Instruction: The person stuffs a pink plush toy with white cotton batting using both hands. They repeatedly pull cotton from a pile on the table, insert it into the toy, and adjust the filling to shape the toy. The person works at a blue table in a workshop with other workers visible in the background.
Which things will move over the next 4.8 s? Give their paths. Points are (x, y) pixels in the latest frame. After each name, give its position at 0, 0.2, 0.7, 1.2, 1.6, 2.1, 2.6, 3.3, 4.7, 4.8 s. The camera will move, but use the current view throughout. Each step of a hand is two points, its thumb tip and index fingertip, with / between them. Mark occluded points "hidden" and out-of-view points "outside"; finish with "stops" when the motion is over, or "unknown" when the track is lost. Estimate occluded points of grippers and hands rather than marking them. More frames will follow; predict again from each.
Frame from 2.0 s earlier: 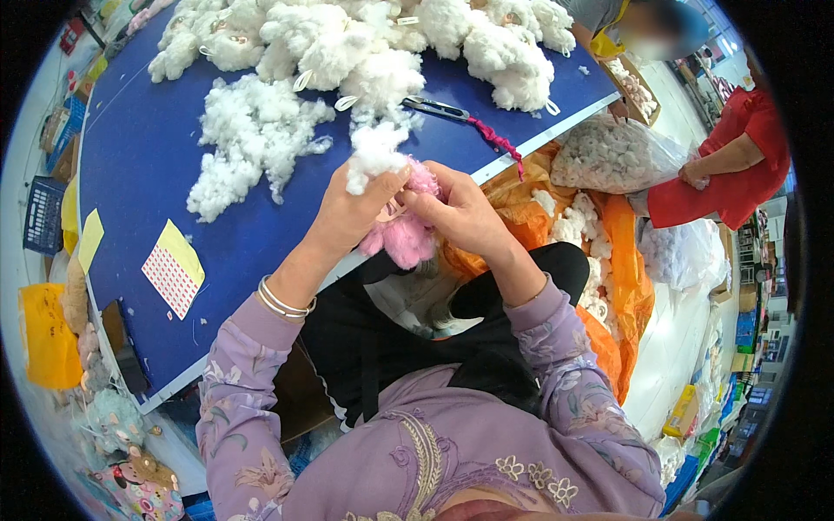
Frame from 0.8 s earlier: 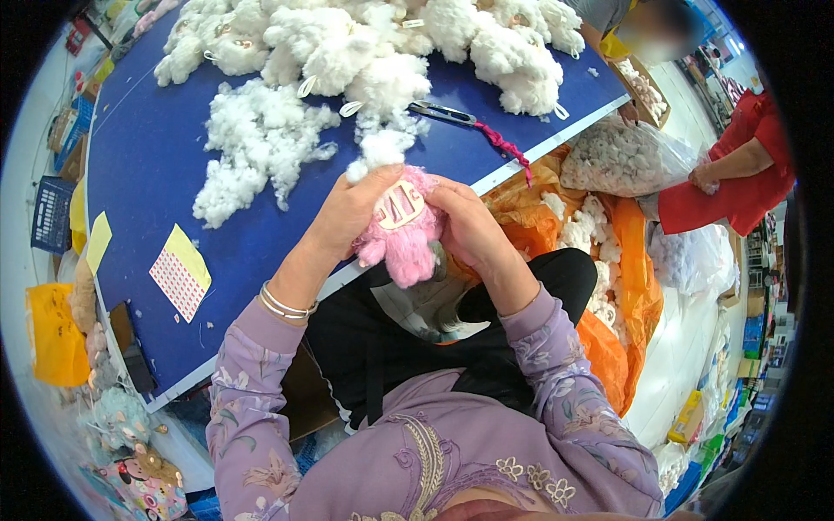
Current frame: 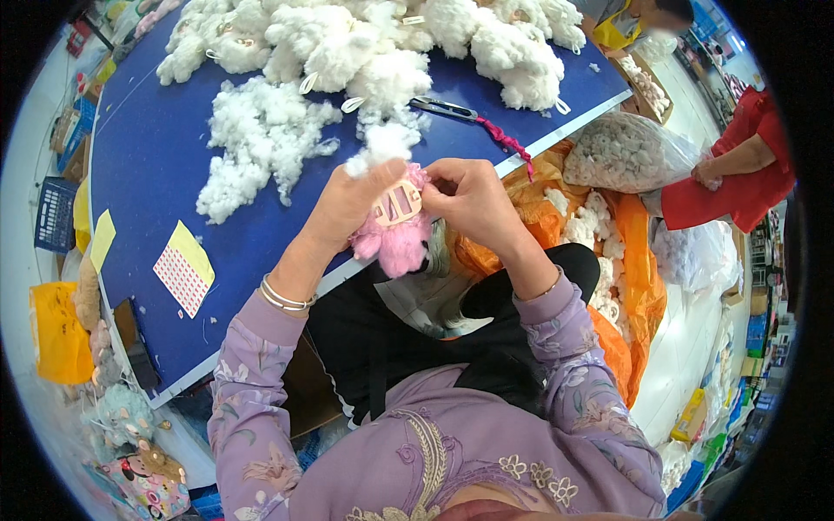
pink plush toy: (396, 224) (408, 222) (405, 219) (407, 208) (411, 213) (403, 210) (386, 214) (267, 254) (260, 226) (261, 224)
loose heap of white cotton stuffing: (265, 139) (265, 139) (265, 139) (265, 139) (265, 139) (265, 139) (265, 139) (265, 139) (231, 157) (223, 154)
small tuft of white cotton: (383, 147) (392, 156) (382, 142) (416, 146) (416, 154) (397, 142) (396, 144) (243, 208) hidden hidden
left hand: (404, 171)/(409, 173) (418, 197)/(420, 180) (399, 169)/(405, 161) (402, 182)/(394, 165) (398, 185)/(392, 157) (378, 174)/(371, 148) (378, 177)/(368, 150) (246, 227)/(234, 218) (233, 178)/(233, 165) (237, 175)/(229, 154)
right hand: (423, 192)/(423, 187) (433, 182)/(435, 177) (407, 182)/(423, 168) (433, 168)/(433, 160) (409, 179)/(405, 172) (394, 178)/(396, 168) (378, 163)/(369, 165) (372, 89)/(377, 58) (257, 182)/(247, 162) (250, 173)/(248, 150)

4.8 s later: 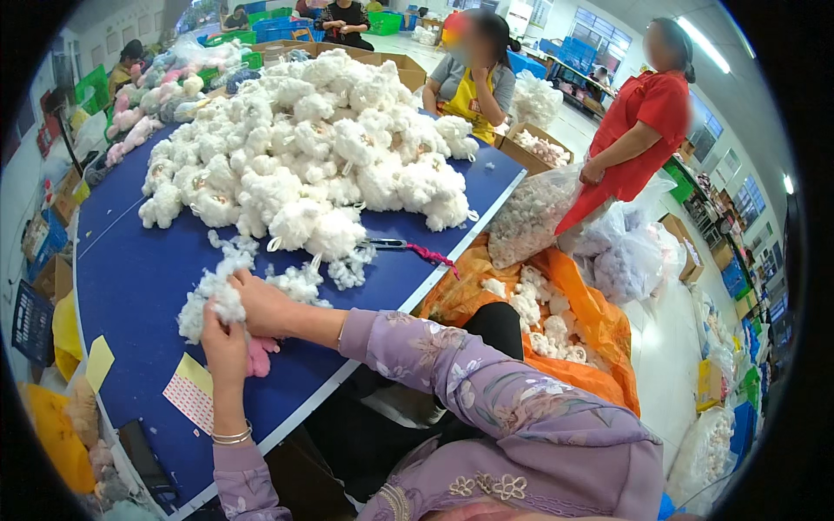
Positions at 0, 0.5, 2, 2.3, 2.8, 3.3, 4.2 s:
pink plush toy: (258, 352) (254, 338) (250, 349) (259, 338) (249, 336) (254, 342) (228, 299)
loose heap of white cotton stuffing: (216, 294) (226, 292) (210, 298) (215, 297) (215, 287) (209, 305) (217, 317)
left hand: (233, 312)/(225, 294) (233, 322)/(228, 312) (228, 323)/(226, 315) (233, 327)/(225, 303) (218, 309)/(197, 289) (226, 322)/(221, 300) (245, 313)/(204, 282)
right hand: (241, 311)/(236, 292) (252, 310)/(264, 253) (254, 332)/(242, 314) (246, 310)/(248, 295) (221, 309)/(221, 297) (242, 315)/(237, 295) (242, 321)/(229, 278)

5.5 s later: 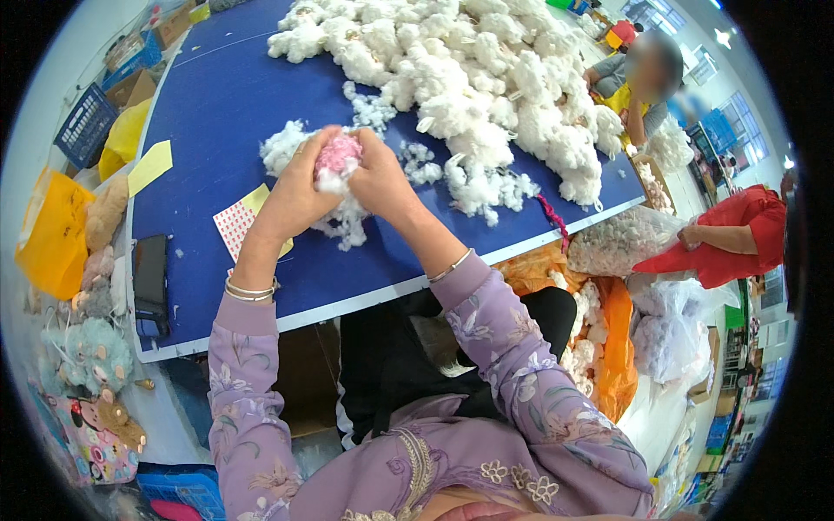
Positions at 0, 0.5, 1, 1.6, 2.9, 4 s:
pink plush toy: (336, 156) (308, 149) (277, 143) (242, 141) hidden (307, 117)
loose heap of white cotton stuffing: (317, 176) (281, 160) (248, 149) (211, 154) (283, 142) (325, 135)
left hand: (336, 187)/(339, 136) (273, 138)/(278, 120) (248, 136)/(256, 120) (209, 134)/(219, 117) (289, 145)/(269, 128) (326, 147)/(300, 109)
right hand: (347, 163)/(345, 147) (449, 211)/(454, 199) (472, 215)/(474, 201) (353, 121)/(356, 90) (284, 154)/(274, 128) (304, 130)/(308, 115)

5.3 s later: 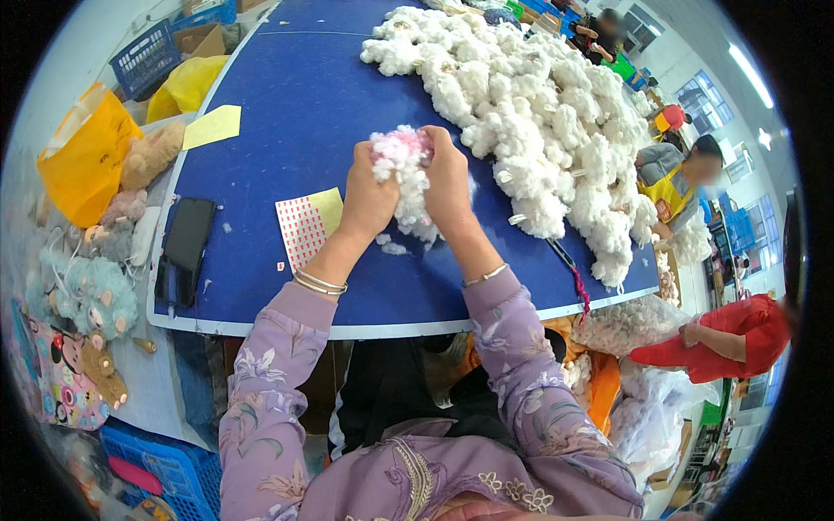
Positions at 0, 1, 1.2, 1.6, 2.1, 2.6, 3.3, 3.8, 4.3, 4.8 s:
pink plush toy: (408, 147) (375, 146) (392, 156) (384, 158) (358, 141) (368, 150) (369, 149) (389, 173) (410, 199) (436, 175)
loose heap of white cotton stuffing: (407, 180) (368, 169) (372, 167) (382, 147) (357, 174) (378, 189) (374, 187) (360, 192) (428, 183) (417, 199)
left hand: (398, 164)/(381, 147) (360, 148)/(372, 136) (381, 157)/(385, 143) (385, 173)/(388, 154) (357, 160)/(360, 149) (375, 180)/(373, 157) (377, 173)/(380, 153) (358, 169)/(370, 162) (420, 175)/(431, 172) (428, 193)/(431, 176)
right hand: (413, 159)/(422, 134) (378, 191)/(402, 134) (389, 197)/(399, 166) (392, 167)/(406, 147) (436, 143)/(437, 136) (412, 165)/(414, 164) (411, 161)/(415, 155) (388, 193)/(396, 170) (428, 171)/(438, 168) (433, 192)/(440, 166)

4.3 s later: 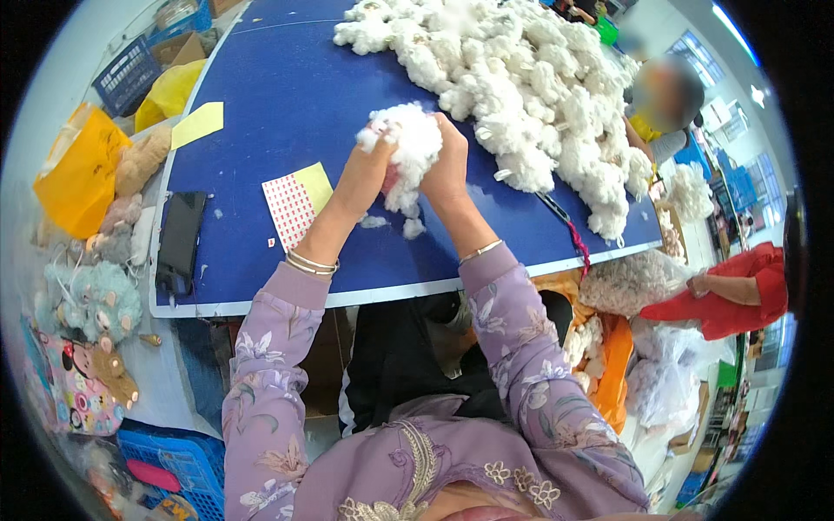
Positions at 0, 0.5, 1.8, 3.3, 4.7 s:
pink plush toy: (391, 163) (413, 137) (413, 144) (387, 122) (411, 138)
loose heap of white cotton stuffing: (407, 146) (397, 162) (409, 185) (395, 151) (424, 163)
left hand: (397, 137)/(408, 134) (408, 155)/(409, 138) (415, 163)/(406, 129) (404, 157)/(385, 131) (428, 169)/(418, 130)
right hand: (405, 134)/(415, 131) (411, 152)/(417, 128) (416, 156)/(409, 136) (402, 119)/(409, 118) (413, 154)/(419, 116)

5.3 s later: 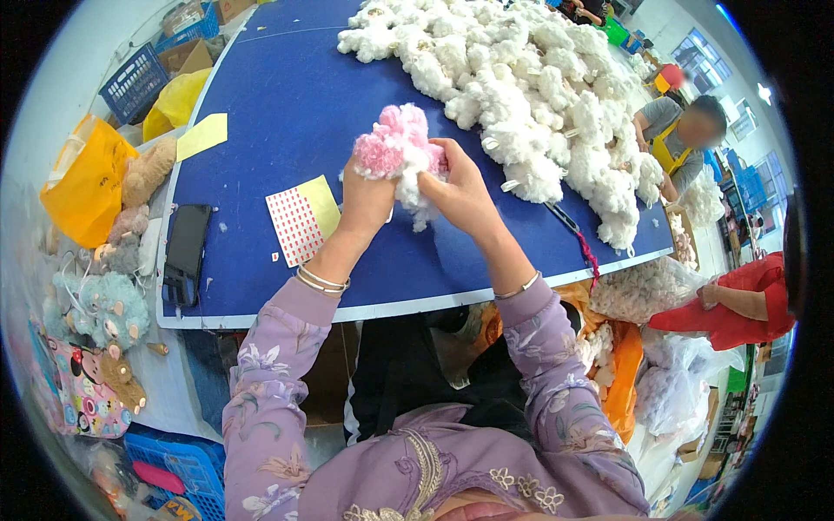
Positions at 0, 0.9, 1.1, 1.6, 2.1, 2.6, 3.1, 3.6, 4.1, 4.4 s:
pink plush toy: (397, 146) (414, 139) (412, 144) (399, 142) (405, 147) (406, 152) (371, 135) (302, 121) (324, 123) (361, 137)
loose heap of white cotton stuffing: (412, 186) (428, 184) (423, 193) (415, 184) (430, 178) (419, 170) (408, 161) (330, 123) (353, 125) (390, 144)
left hand: (411, 163)/(405, 146) (428, 168)/(417, 145) (423, 166)/(424, 149) (410, 159)/(411, 143) (424, 177)/(417, 145) (423, 173)/(403, 144) (378, 135)/(382, 121) (292, 115)/(308, 106) (310, 115)/(329, 108) (354, 131)/(363, 122)
right hand: (413, 174)/(424, 148) (433, 158)/(446, 126) (431, 160)/(442, 133) (431, 181)/(438, 157) (429, 161)/(446, 155) (413, 182)/(417, 173) (496, 151)/(484, 137) (366, 150)/(369, 118) (447, 271)/(415, 222) (449, 265)/(445, 242)

